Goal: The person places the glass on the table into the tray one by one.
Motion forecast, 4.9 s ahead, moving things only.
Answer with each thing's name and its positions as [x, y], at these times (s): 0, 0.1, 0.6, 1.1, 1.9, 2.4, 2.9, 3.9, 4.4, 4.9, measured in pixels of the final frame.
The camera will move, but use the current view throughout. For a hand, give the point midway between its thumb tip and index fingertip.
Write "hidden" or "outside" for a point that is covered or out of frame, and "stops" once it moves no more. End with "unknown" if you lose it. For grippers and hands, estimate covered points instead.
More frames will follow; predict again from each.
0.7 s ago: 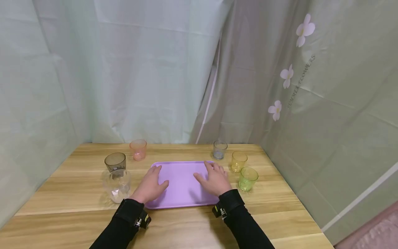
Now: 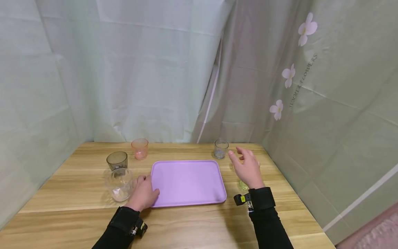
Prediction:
green glass: [244, 185] [244, 185] [244, 185] [244, 185] [248, 177] [248, 177] [247, 176] [247, 169] [245, 163] [243, 157]
right hand: [226, 151] [233, 150] [251, 154] [253, 164] [243, 177] [243, 176] [243, 176] [243, 170] [242, 164] [240, 158]

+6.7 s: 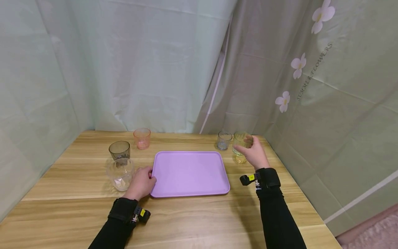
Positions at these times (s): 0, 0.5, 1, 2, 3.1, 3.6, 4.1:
green glass: [241, 144] [237, 141] [232, 137] [224, 135] [213, 135] [209, 136] [206, 137]
right hand: [235, 140] [231, 138] [226, 134] [218, 133] [207, 134] [203, 134] [199, 135]

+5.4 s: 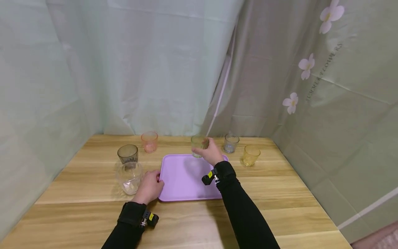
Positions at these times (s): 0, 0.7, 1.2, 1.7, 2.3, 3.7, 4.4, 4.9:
green glass: [199, 147] [191, 150] [185, 153] [180, 156] [175, 158] stops
right hand: [191, 145] [182, 149] [178, 151] [173, 154] [167, 156] [171, 156] [179, 155] [183, 155]

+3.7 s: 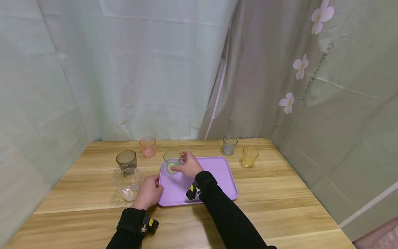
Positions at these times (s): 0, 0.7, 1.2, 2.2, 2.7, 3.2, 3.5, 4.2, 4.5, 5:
right hand: [169, 160] [177, 159] [182, 158] [196, 153] [208, 147] [219, 143] [225, 141] [239, 136] [244, 137] [248, 142]

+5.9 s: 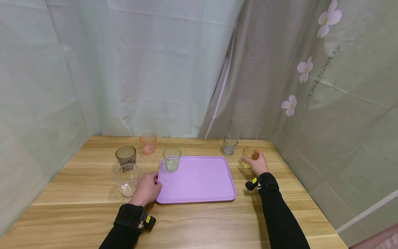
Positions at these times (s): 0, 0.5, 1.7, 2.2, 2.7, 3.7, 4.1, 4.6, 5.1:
yellow glass: [249, 158] [249, 158] [250, 155] [249, 151] [247, 145] [240, 141] [236, 140] [231, 139] [227, 141]
right hand: [242, 154] [242, 156] [243, 153] [242, 149] [240, 143] [233, 139] [230, 138] [224, 137] [220, 138]

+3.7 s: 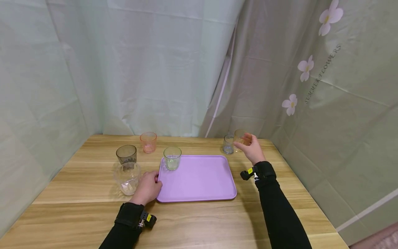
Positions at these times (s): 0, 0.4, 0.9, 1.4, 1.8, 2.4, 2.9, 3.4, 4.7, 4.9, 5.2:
yellow glass: [241, 140] [236, 139] [232, 138] [228, 140] [225, 141] [221, 142] [217, 143] [213, 146] [202, 153] [200, 154] [197, 155]
right hand: [234, 138] [230, 137] [225, 136] [220, 137] [217, 139] [213, 140] [209, 141] [205, 143] [193, 150] [192, 151] [190, 153]

